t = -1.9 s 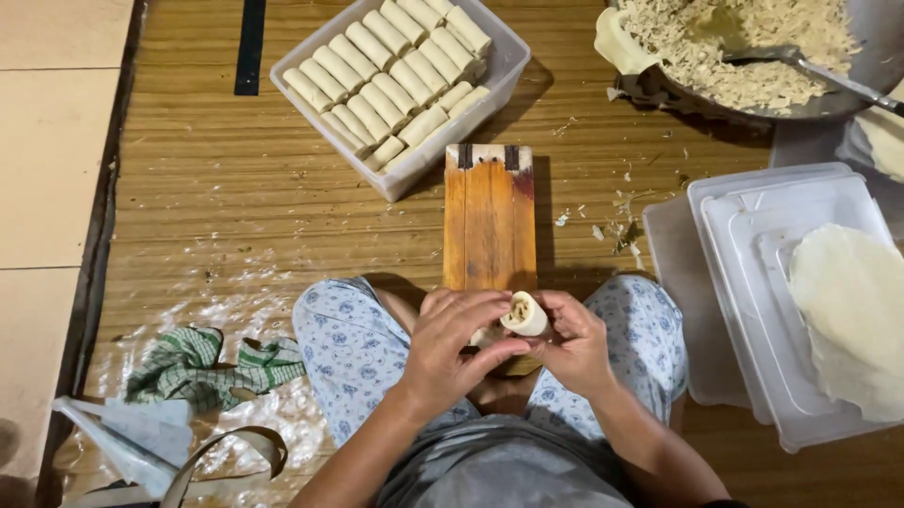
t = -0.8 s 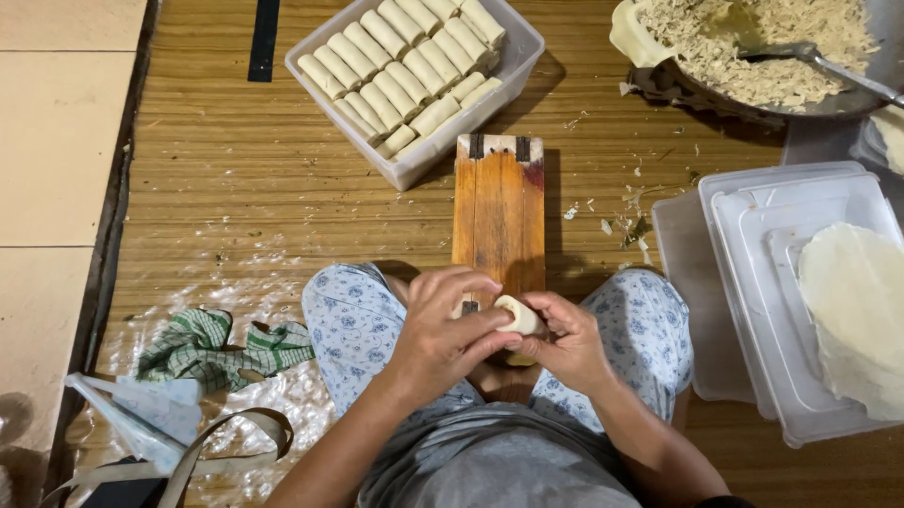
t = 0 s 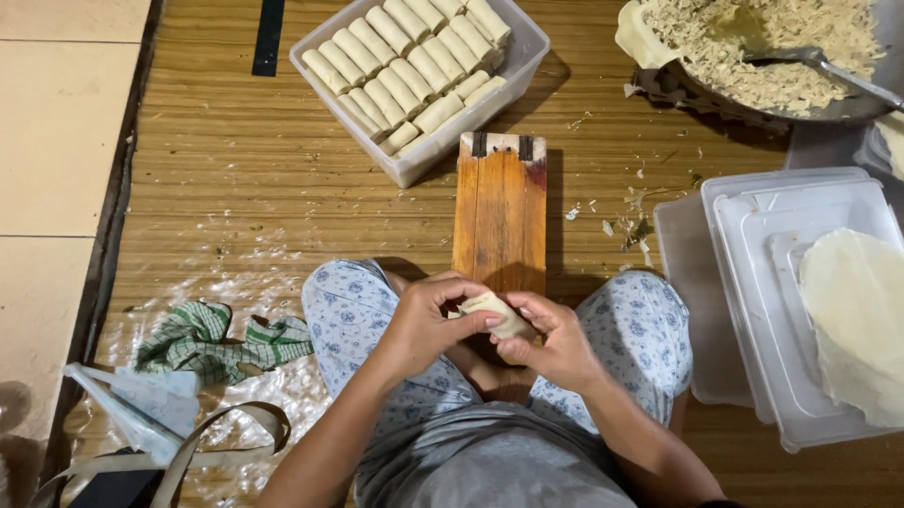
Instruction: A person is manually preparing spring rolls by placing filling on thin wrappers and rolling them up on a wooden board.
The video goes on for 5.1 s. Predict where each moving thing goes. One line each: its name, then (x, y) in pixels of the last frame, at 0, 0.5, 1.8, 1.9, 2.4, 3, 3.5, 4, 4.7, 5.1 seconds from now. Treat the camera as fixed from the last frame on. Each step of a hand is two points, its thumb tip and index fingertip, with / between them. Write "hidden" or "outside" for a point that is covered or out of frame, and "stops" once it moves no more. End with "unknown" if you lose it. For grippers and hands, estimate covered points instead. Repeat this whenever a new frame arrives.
finished spring roll: (496, 316) (491, 321) (488, 270) (484, 262) (449, 56) (478, 30) stops
left hand: (496, 324)/(493, 304) (485, 342)/(498, 290) (496, 274)/(485, 253) (498, 267)/(484, 242) (450, 50)/(442, 59) (477, 21)/(463, 29) (491, 21)/(461, 1) (721, 234)/(725, 226) (739, 375)/(778, 343) (823, 327)/(816, 321)
right hand: (488, 346)/(495, 302) (485, 315)/(482, 313) (532, 245)/(495, 236) (527, 240)/(496, 233) (552, 226)/(520, 222) (559, 229)/(530, 229) (560, 223)/(536, 218) (734, 270)/(732, 261) outside/(901, 328) (902, 380)/outside

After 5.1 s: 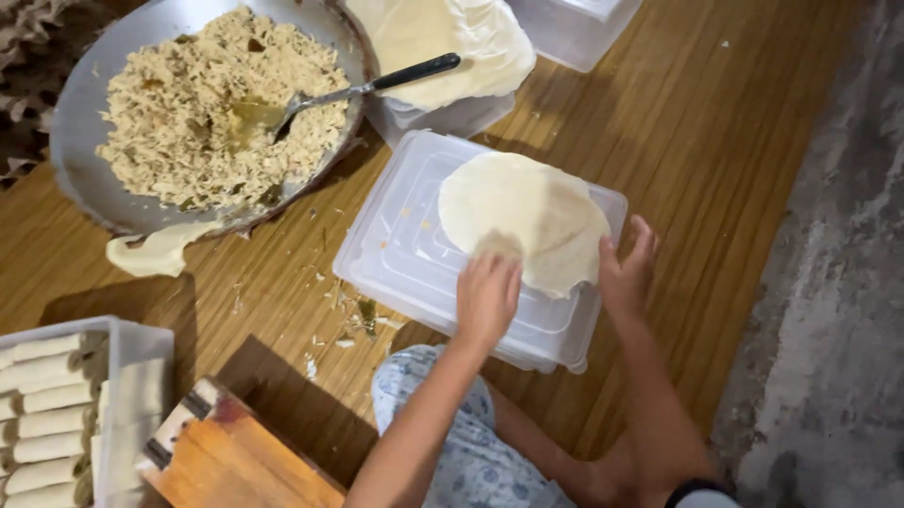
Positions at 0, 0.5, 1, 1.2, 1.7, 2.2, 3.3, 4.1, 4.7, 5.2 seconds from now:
thin round wrapper: (523, 219) (523, 219) (522, 226) (524, 223) (523, 228) (537, 223) (501, 213) (254, 448) outside outside
left hand: (523, 276)/(518, 272) (559, 220)/(540, 220) (550, 218)/(535, 205) (558, 209)/(552, 202) (545, 223)/(530, 208) (504, 210)/(508, 198) (425, 193)/(425, 182) (170, 459)/(171, 453) outside outside
right hand: (603, 239)/(628, 220) (592, 249)/(610, 238) (590, 249)/(609, 238) (590, 250)/(611, 238) (591, 250)/(610, 239) (592, 258)/(614, 244) (442, 235)/(449, 233) (240, 421)/(251, 435) outside outside

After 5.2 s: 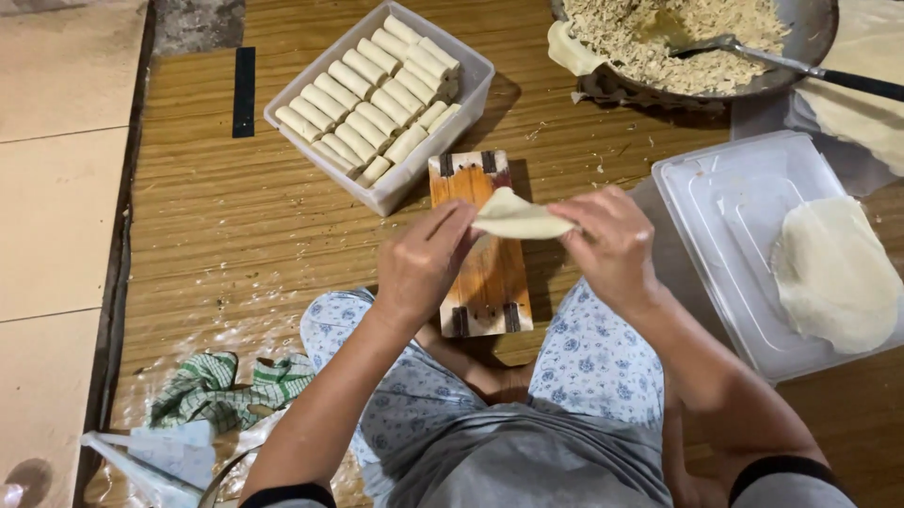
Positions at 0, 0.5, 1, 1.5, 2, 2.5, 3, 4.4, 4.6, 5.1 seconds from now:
thin round wrapper: (518, 219) (523, 280) (524, 287) (500, 286) (489, 264) (505, 253) (487, 172) (473, 229) stops
left hand: (474, 225)/(473, 213) (477, 243)/(479, 272) (530, 280)/(534, 257) (524, 253)/(513, 267) (472, 251)/(471, 248) (454, 243)/(451, 216) (441, 182)/(450, 166) (413, 232)/(414, 232) (420, 228)/(429, 233) (418, 248)/(424, 249)
right hand: (550, 221)/(552, 209) (541, 243)/(547, 263) (527, 269)/(542, 282) (538, 271)/(538, 275) (540, 284)/(530, 269) (558, 235)/(544, 219) (525, 179)/(516, 156) (554, 208)/(542, 195) (664, 59)/(669, 72) (696, 82)/(698, 84)

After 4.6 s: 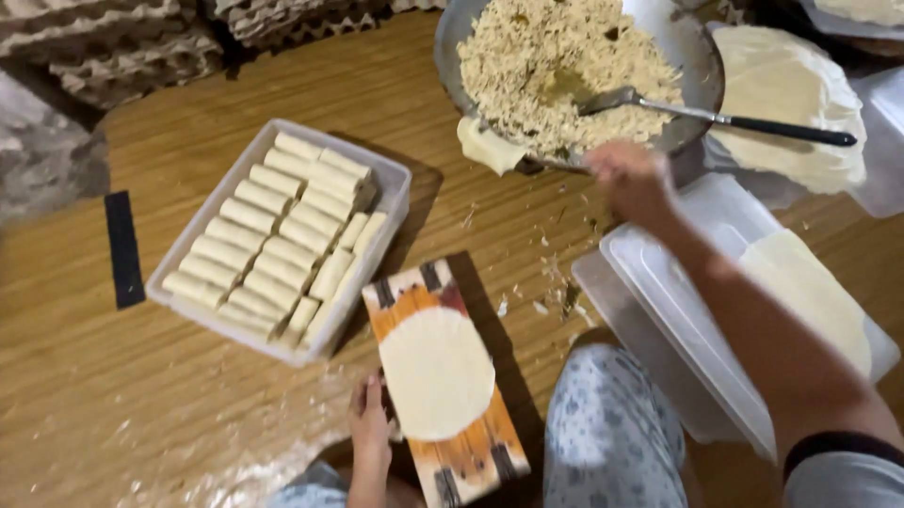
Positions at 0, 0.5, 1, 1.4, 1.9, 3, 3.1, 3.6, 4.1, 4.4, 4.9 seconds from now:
portion of shredded filling: hidden hidden hidden hidden (588, 109) (411, 398) (411, 399) (413, 403) (414, 403) (415, 400) (419, 396)
left hand: (370, 379)/(382, 375) (372, 377)/(379, 373) (370, 377)/(377, 376) (369, 378)/(379, 375) (369, 370)/(379, 367) (414, 404)/(400, 381) (412, 404)/(400, 391) (423, 403)/(411, 388) (403, 403)/(402, 396) (404, 400)/(402, 396) (410, 401)/(410, 389)
right hand: (597, 169)/(605, 183) (612, 136)/(613, 136) (599, 154)/(602, 158) (592, 152)/(587, 158) (586, 127)/(577, 121) (438, 380)/(431, 381) (431, 386)/(423, 383) (435, 385)/(428, 382) (524, 231)/(522, 251) (505, 285)/(501, 308) (435, 392)/(421, 379)

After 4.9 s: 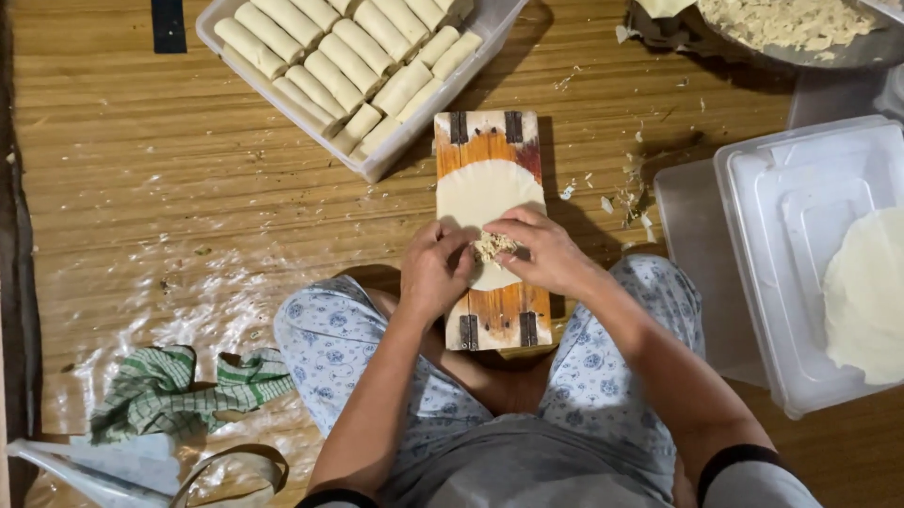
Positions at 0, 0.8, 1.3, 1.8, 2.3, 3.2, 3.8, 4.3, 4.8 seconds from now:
left hand: (472, 252)/(475, 240) (474, 259)/(476, 246) (481, 291)/(487, 286) (488, 282)/(491, 277) (509, 256)/(505, 253) (511, 262)/(504, 252) (484, 282)/(478, 296) (491, 288)/(493, 291) (495, 279)/(491, 271)
right hand: (499, 252)/(489, 234) (502, 253)/(499, 253) (519, 265)/(516, 249) (523, 257)/(517, 255) (524, 249)/(520, 246) (525, 243)/(523, 242) (704, 161)/(696, 169) (506, 259)/(495, 238) (514, 286)/(520, 271)

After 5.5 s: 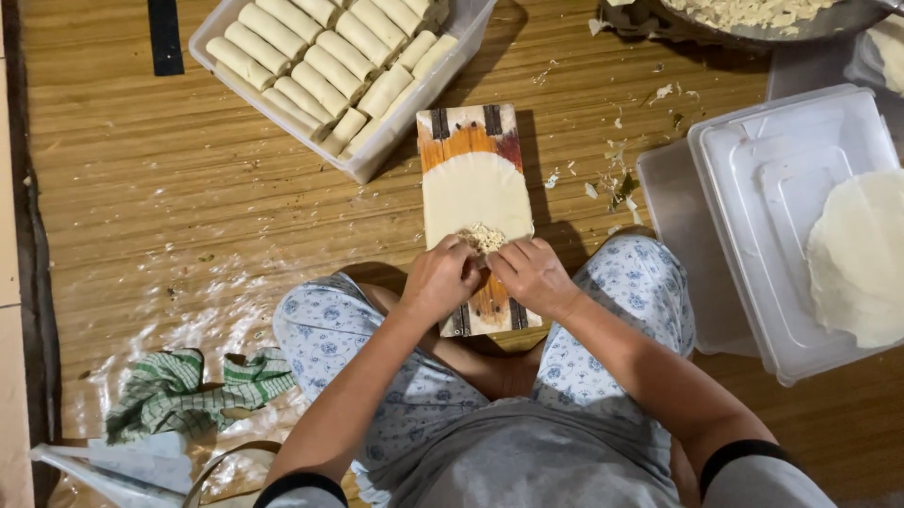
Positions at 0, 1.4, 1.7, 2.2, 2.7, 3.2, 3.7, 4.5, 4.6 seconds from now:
thin round wrapper: (477, 207) (477, 209) (475, 205) (473, 202) (472, 202) (474, 198) (451, 196) stops
left hand: (473, 270)/(464, 263) (455, 260)/(455, 255) (453, 239)/(454, 238) (456, 227)/(456, 220) (497, 268)/(490, 227) (500, 253)/(502, 225) (476, 258)/(483, 211) (452, 247)/(413, 225) (437, 245)/(418, 242)
right hand: (491, 264)/(494, 257) (500, 262)/(493, 258) (496, 242)/(494, 222) (495, 229)/(496, 214) (498, 229)/(498, 223) (517, 292)/(522, 260) (491, 301)/(507, 254) (491, 243)/(491, 234) (460, 243)/(462, 240)

